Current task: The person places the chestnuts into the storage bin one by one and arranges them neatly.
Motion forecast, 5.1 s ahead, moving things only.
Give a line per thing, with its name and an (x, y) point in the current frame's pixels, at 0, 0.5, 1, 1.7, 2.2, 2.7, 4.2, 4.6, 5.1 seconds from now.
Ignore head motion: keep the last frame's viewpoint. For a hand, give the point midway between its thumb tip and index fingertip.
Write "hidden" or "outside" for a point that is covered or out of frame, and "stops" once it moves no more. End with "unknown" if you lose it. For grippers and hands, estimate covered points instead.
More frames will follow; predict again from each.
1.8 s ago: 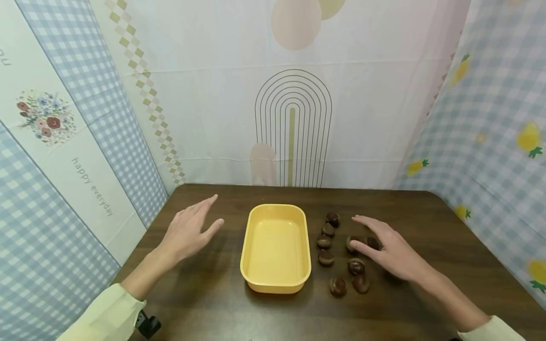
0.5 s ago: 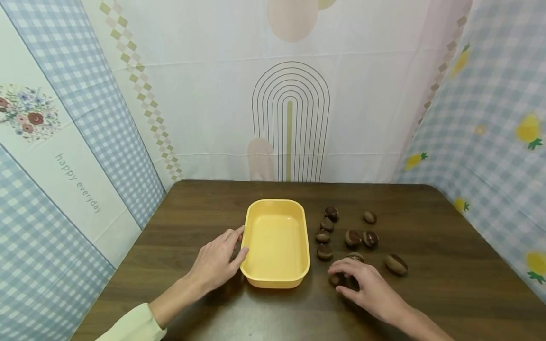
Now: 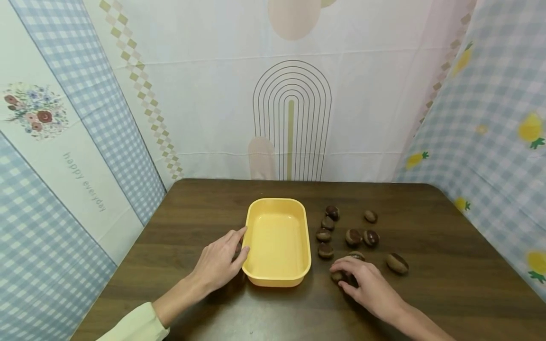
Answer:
round brown chestnut: (338, 277) (336, 276) (330, 249) (286, 233) (269, 247) (264, 258) stops
right hand: (335, 277) (334, 273) (329, 248) (286, 232) (268, 246) (263, 247) (358, 247) (355, 250) (354, 248)

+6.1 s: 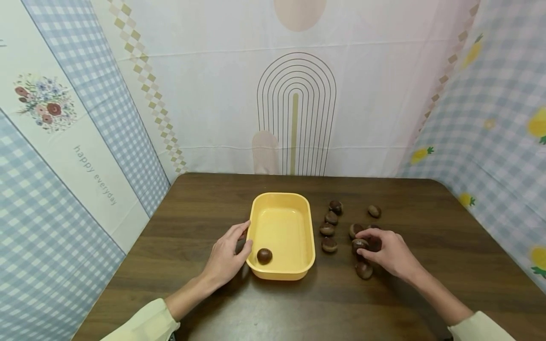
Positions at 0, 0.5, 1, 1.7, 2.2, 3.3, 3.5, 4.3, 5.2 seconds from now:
glossy brown chestnut: (360, 245) (345, 224) (301, 228) (285, 245) stops
large oval chestnut: (404, 248) (404, 248) (404, 248) (404, 248) (404, 248) (404, 248) (404, 248) (407, 218) (408, 220)
left hand: (253, 231) (254, 231) (254, 230) (262, 224) (262, 224) (261, 223) (260, 223) (265, 218) (265, 218)
right hand: (358, 244) (344, 225) (301, 228) (288, 245) (294, 235) (375, 220) (387, 227) (398, 227) (396, 230)

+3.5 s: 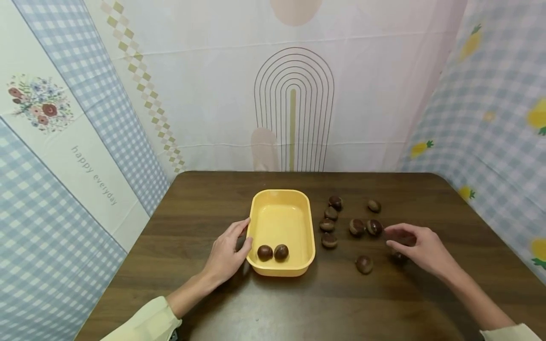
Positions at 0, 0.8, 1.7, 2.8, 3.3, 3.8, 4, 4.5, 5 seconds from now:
large oval chestnut: (398, 254) (400, 238) (400, 239) (400, 238) (394, 231) (383, 226) (376, 222) (349, 219) (321, 219)
right hand: (387, 237) (399, 236) (396, 238) (397, 236) (392, 231) (380, 226) (373, 222) (347, 219) (321, 220)

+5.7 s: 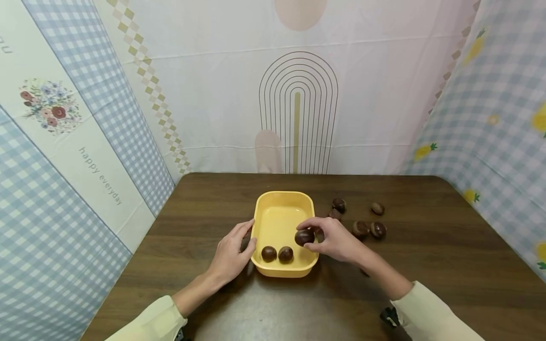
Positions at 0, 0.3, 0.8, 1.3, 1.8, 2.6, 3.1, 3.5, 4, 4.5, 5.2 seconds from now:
large oval chestnut: (305, 238) (302, 240) (305, 249) stops
dark glossy chestnut: (378, 230) (378, 230) (378, 230) (378, 230) (378, 230) (378, 230) (378, 230) (385, 199) stops
left hand: (258, 229) (261, 226) (265, 223) (269, 218) (272, 215) (272, 215) unknown
right hand: (303, 238) (303, 239) (308, 233) (324, 209) (349, 196) (375, 192) (378, 197) (375, 202) (374, 205) stops

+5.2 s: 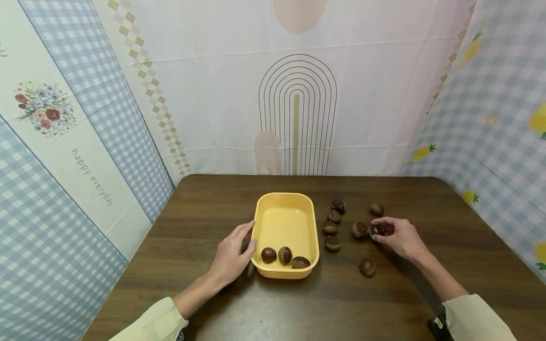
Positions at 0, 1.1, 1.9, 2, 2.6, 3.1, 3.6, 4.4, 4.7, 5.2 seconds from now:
dark glossy chestnut: (376, 231) (351, 227) (290, 248) (288, 250) (288, 245) stops
right hand: (373, 231) (349, 225) (300, 242) (298, 244) (299, 241) (303, 235) (327, 221) (358, 222) (359, 227) (358, 235)

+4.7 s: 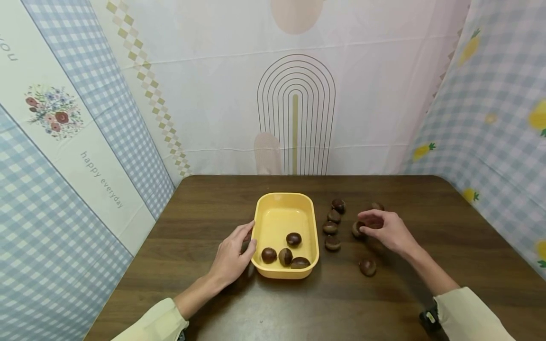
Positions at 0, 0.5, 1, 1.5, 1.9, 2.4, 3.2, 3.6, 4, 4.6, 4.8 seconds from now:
tan and brown chestnut: (359, 229) (359, 233) (360, 227) (359, 228) (357, 223) (347, 217) (308, 214) (290, 227) (275, 238) (271, 247) (283, 244)
right hand: (360, 223) (359, 231) (358, 229) (358, 229) (356, 224) (348, 216) (307, 215) (289, 227) (275, 238) stops

